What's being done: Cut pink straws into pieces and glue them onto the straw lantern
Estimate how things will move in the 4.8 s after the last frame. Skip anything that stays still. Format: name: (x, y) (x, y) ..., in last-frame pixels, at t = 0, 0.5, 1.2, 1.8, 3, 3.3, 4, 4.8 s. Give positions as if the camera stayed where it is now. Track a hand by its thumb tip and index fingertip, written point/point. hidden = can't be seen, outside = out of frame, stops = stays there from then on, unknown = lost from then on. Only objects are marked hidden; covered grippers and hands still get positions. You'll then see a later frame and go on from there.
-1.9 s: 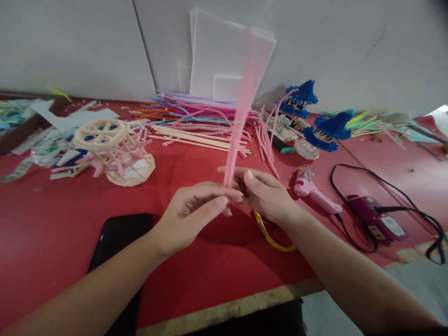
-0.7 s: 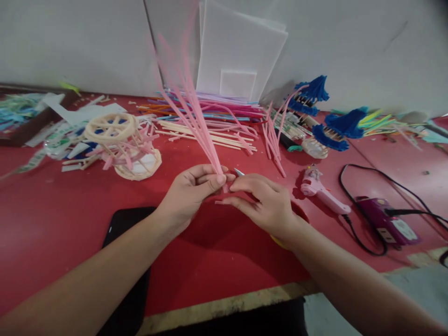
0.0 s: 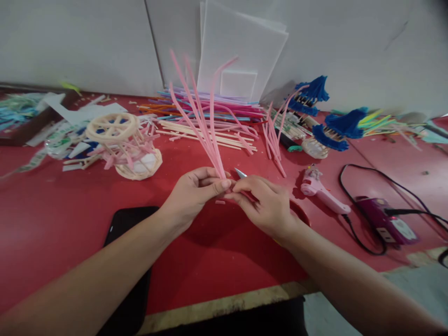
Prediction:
bunch of long pink straws: (204, 133) (192, 133) (199, 130) (199, 140) (194, 137) (203, 130) (201, 129) (208, 126)
left hand: (233, 182)/(224, 180) (224, 172)/(212, 170) (233, 182)/(222, 179) (232, 178)/(219, 179) (233, 180)/(219, 171) (234, 185)/(224, 177) (234, 184)/(231, 176) (232, 183)/(230, 171)
right hand: (229, 193)/(230, 196) (224, 196)/(226, 199) (229, 186)/(233, 193) (231, 192)/(226, 195) (226, 188)/(228, 198) (230, 183)/(230, 193) (231, 192)/(227, 194) (277, 225)/(280, 220)

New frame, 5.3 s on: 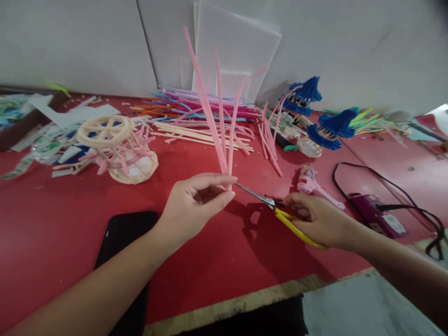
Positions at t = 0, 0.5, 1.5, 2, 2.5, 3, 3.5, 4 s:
bunch of long pink straws: (217, 129) (235, 140) (249, 150) (248, 146) (252, 147) (253, 145) (212, 128) (211, 124)
scissors with yellow and red handles: (276, 207) (305, 223) (298, 225) (300, 221) (297, 221) (294, 221) (285, 203) (267, 194)
left hand: (233, 192)/(236, 180) (240, 202)/(243, 193) (244, 213)/(249, 199) (245, 215)/(252, 200) (244, 215)/(251, 202) (246, 217)/(252, 202) (234, 191)/(231, 169) (230, 189)/(227, 167)
right hand: (280, 216)/(282, 213) (307, 236)/(313, 229) (296, 245)/(310, 233) (304, 242)/(311, 232) unknown

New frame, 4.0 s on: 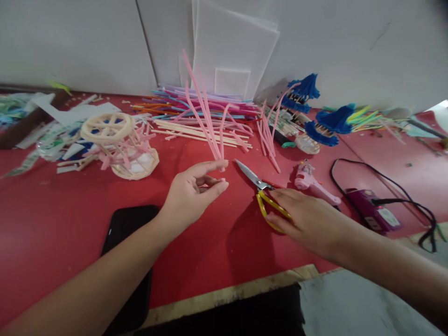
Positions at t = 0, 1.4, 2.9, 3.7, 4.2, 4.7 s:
bunch of long pink straws: (209, 121) (265, 133) (204, 132) (202, 127) (194, 138) (190, 138)
left hand: (228, 184)/(226, 163) (219, 169)/(219, 167) (228, 176)/(211, 167) (226, 175)/(216, 174) (222, 170)/(220, 165) (222, 171)/(218, 165)
right hand: (268, 209)/(264, 201) (234, 166)/(232, 175) (222, 188)/(225, 185) (230, 185)/(223, 194) (226, 186)/(219, 184) (229, 183)/(223, 183)

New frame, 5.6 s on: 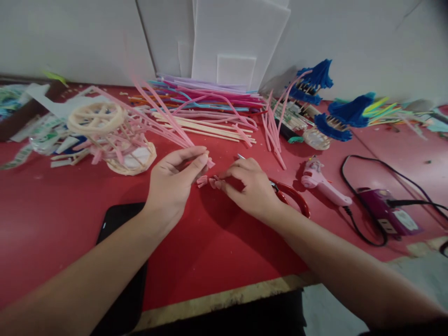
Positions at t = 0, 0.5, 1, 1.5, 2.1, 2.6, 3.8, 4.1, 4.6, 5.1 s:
bunch of long pink straws: (168, 123) (171, 120) (185, 119) (188, 133) (195, 127) (191, 124) (198, 126) (197, 129) (196, 122) (203, 118)
short pink straw piece: hidden (217, 179) (223, 173) (228, 170) (230, 175) (229, 173) hidden hidden hidden hidden
left hand: (210, 157)/(205, 150) (212, 159)/(207, 152) (220, 166)/(201, 161) (221, 161)/(192, 160) (227, 168)/(200, 164) (226, 167)/(199, 164) (226, 169)/(206, 159) (225, 170)/(212, 166) (226, 172)/(219, 171) (229, 172)/(213, 170)
right hand: (219, 180)/(219, 180) (220, 178)/(215, 182) (223, 175)/(219, 174) (227, 174)/(224, 176) (227, 179)/(230, 181) (225, 177)/(230, 182) (221, 180)/(216, 191) (221, 178)/(226, 192) (222, 184)/(219, 190) (223, 175)/(221, 187)

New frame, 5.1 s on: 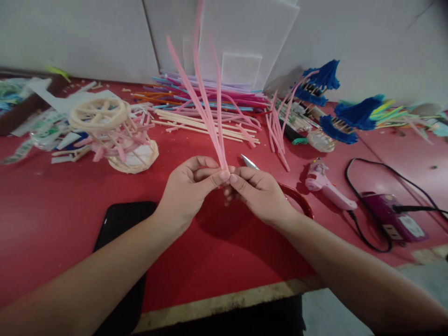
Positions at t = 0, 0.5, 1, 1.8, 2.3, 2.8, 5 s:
bunch of long pink straws: (208, 117) (208, 118) (215, 118) (224, 110) (221, 114) (221, 113) (269, 126)
left hand: (234, 172)/(217, 170) (229, 172)/(226, 170) (233, 174)/(230, 167) (234, 177)/(233, 158) (231, 174)/(229, 159) (232, 174)/(230, 159) (249, 205)/(256, 192)
right hand: (227, 176)/(225, 187) (222, 187)/(220, 191) (224, 183)/(221, 193) (226, 178)/(229, 189) (226, 186)/(225, 189) (233, 183)/(244, 185) unknown

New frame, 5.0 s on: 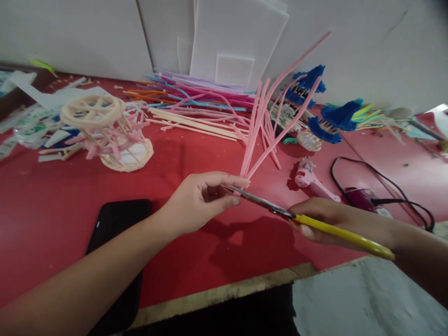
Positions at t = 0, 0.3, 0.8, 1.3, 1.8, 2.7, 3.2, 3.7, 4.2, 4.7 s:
bunch of long pink straws: (260, 126) (261, 127) (258, 126) (255, 131) (255, 134) (227, 125) (207, 117) (230, 130) (267, 117) (253, 115)
scissors with yellow and red handles: hidden (290, 216) (287, 218) (288, 214) (288, 214) (291, 206) (261, 184) (268, 200) stops
left hand: (243, 200)/(249, 188) (243, 201)/(250, 189) (244, 200)/(249, 189) (242, 202)/(246, 188) (243, 203)/(248, 189) (231, 180)/(228, 161) (220, 168)/(213, 148) (232, 183)/(230, 166) (218, 173)/(214, 160) (231, 176)/(222, 164)

